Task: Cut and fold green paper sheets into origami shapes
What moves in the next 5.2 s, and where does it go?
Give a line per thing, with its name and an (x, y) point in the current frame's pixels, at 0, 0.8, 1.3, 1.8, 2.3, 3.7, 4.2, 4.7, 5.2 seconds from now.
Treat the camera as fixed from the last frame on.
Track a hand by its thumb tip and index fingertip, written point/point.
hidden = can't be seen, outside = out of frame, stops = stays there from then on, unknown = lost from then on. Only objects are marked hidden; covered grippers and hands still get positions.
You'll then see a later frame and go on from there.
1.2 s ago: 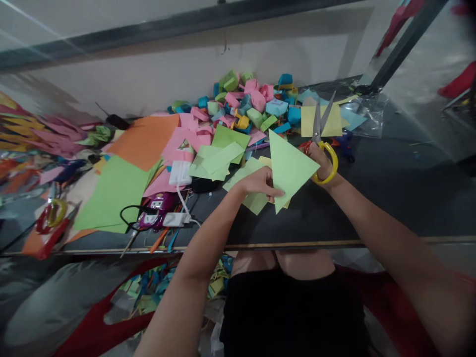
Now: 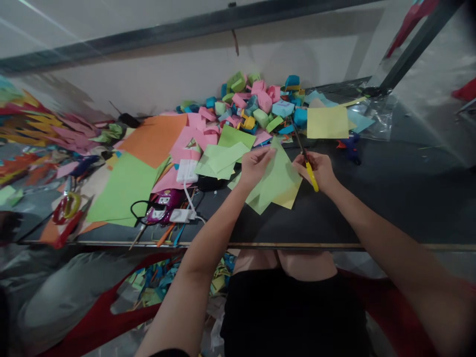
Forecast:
light green folded paper: (278, 175) (275, 150) (278, 147) (271, 139) (265, 141) (244, 140) stops
scissors with yellow and red handles: (306, 161) (323, 152) (323, 151) (311, 155) (303, 159) (297, 170) stops
left hand: (275, 146)/(274, 159) (289, 175)/(291, 179) (295, 163)/(290, 174) (285, 154)/(276, 168) (289, 162)/(272, 171) (274, 146)/(267, 152) stops
right hand: (288, 166)/(298, 166) (298, 156)/(307, 162) (294, 157)/(310, 158) (284, 168)/(299, 164) (282, 169)/(297, 166) (285, 178)/(299, 183) (288, 177)/(299, 183) (285, 175)/(298, 183) (283, 178)/(301, 183)

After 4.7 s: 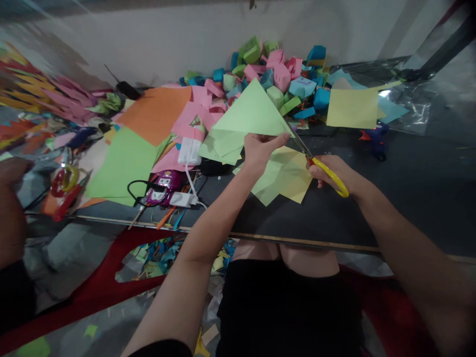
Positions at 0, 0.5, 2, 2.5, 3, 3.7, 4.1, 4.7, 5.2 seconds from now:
light green folded paper: (254, 114) (254, 117) (249, 115) (252, 117) (250, 116) (250, 116) (251, 116) (255, 116) (272, 117)
scissors with yellow and red handles: (312, 160) (311, 159) (310, 159) (310, 158) (310, 159) (312, 158) (312, 160) (344, 168) (360, 172)
left hand: (292, 131)/(280, 139) (291, 130)/(280, 136) (282, 124)/(277, 134) (289, 127)/(275, 139) (287, 127)/(279, 135) (286, 124)/(279, 131) (284, 123)/(279, 129) (289, 127)/(283, 134) (302, 144)/(291, 151)

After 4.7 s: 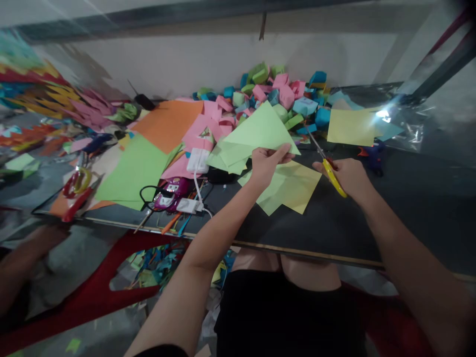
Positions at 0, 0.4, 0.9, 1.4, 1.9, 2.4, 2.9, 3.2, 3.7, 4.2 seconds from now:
light green folded paper: (263, 132) (277, 134) (277, 136) (286, 144) (290, 164) (290, 144) (302, 141) (315, 140) (307, 131) (311, 131)
scissors with yellow and red handles: (344, 182) (360, 187) (386, 188) stops
left hand: (294, 143)/(287, 149) (305, 159)/(294, 164) (302, 156)/(293, 168) (296, 160)/(288, 174) (302, 171)/(291, 176) (301, 177)/(300, 152) (298, 172)/(299, 150) (300, 161)/(291, 140) (286, 144)/(286, 153) (289, 144)/(285, 152)

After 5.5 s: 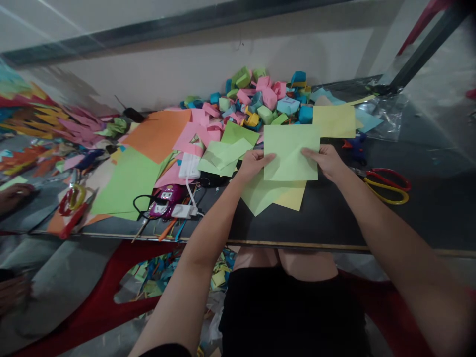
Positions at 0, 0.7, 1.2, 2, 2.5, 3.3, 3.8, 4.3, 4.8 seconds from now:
light green folded paper: (291, 153) (290, 151) (289, 152) (288, 143) (277, 165) (285, 169) (284, 173) stops
left hand: (278, 152)/(270, 162) (277, 149)/(270, 158) (276, 149)/(272, 154) (270, 143)/(275, 149) unknown
right hand: (300, 150)/(300, 151) (299, 150)/(301, 152) (298, 152)/(299, 153) (284, 172)/(272, 171) (281, 182)/(279, 184) (288, 161)/(291, 156) (290, 156)/(290, 159) stops

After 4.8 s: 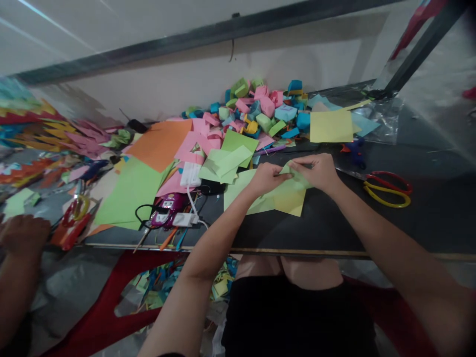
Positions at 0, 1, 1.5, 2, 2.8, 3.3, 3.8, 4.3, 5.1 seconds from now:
light green folded paper: (286, 180) (287, 157) (285, 155) (286, 159) (285, 150) (278, 147) (291, 140) (296, 139) (290, 147)
left hand: (297, 174)/(269, 177) (283, 152)/(259, 171) (280, 152)/(257, 170) (287, 165)/(277, 163) (297, 166)/(292, 170) (285, 157)/(282, 165) (269, 146)/(264, 156) (268, 146)/(267, 152) (265, 147)/(262, 143)
right hand: (288, 163)/(287, 164) (303, 147)/(300, 151) (333, 129)/(323, 134) (295, 151)/(302, 164) (300, 149)/(296, 162) (287, 157)/(283, 162) (297, 145)/(299, 152) (302, 142)/(305, 150) (297, 148)/(301, 156)

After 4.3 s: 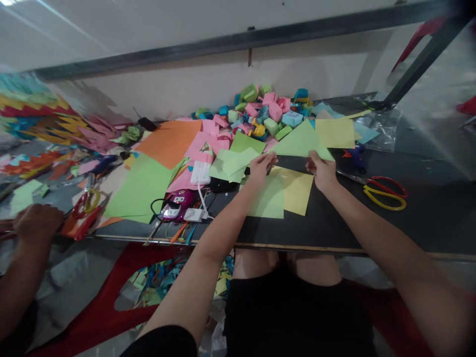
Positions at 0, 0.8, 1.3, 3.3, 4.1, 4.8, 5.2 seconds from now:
light green folded paper: (302, 143) (296, 150) (284, 159) (286, 158) (287, 155) (291, 143) (284, 140)
left hand: (275, 148)/(274, 154) (274, 149)/(270, 145) (277, 152)/(271, 158) (281, 159)/(275, 167) (282, 155)/(277, 166) (291, 159)/(282, 173) (287, 157)/(279, 170)
right hand: (307, 146)/(310, 153) (302, 151)/(305, 159) (292, 158)/(297, 170) (287, 162)/(297, 175) (282, 172)/(291, 180) (293, 155)/(298, 170) (283, 170)/(294, 179)

